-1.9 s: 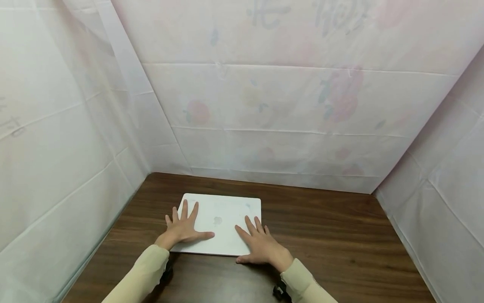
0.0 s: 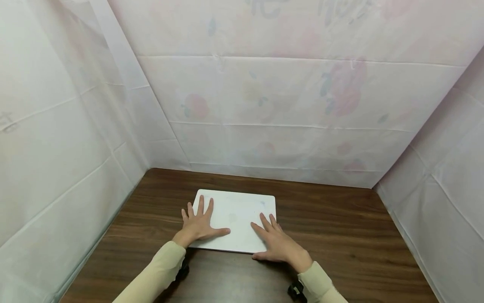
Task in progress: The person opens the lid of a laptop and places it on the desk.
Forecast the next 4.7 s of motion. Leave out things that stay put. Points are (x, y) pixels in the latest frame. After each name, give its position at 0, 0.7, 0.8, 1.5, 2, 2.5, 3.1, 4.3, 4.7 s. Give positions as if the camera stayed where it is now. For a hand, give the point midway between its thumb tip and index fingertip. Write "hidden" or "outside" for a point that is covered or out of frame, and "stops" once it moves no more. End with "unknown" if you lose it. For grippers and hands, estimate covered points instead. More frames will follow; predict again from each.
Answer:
silver Apple laptop: (232, 220) (238, 221) (238, 221) (242, 222) (244, 222) (246, 222) hidden hidden hidden
right hand: (246, 241) (251, 241) (252, 241) (255, 243) (257, 243) (260, 244) unknown

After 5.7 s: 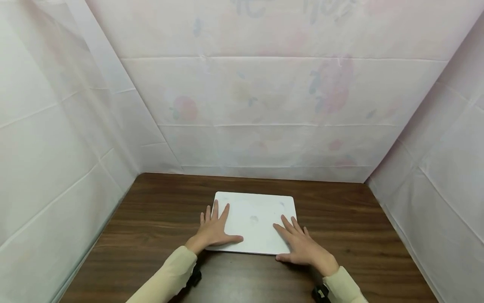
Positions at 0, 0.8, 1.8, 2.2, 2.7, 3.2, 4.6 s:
left hand: (228, 222) (208, 234) stops

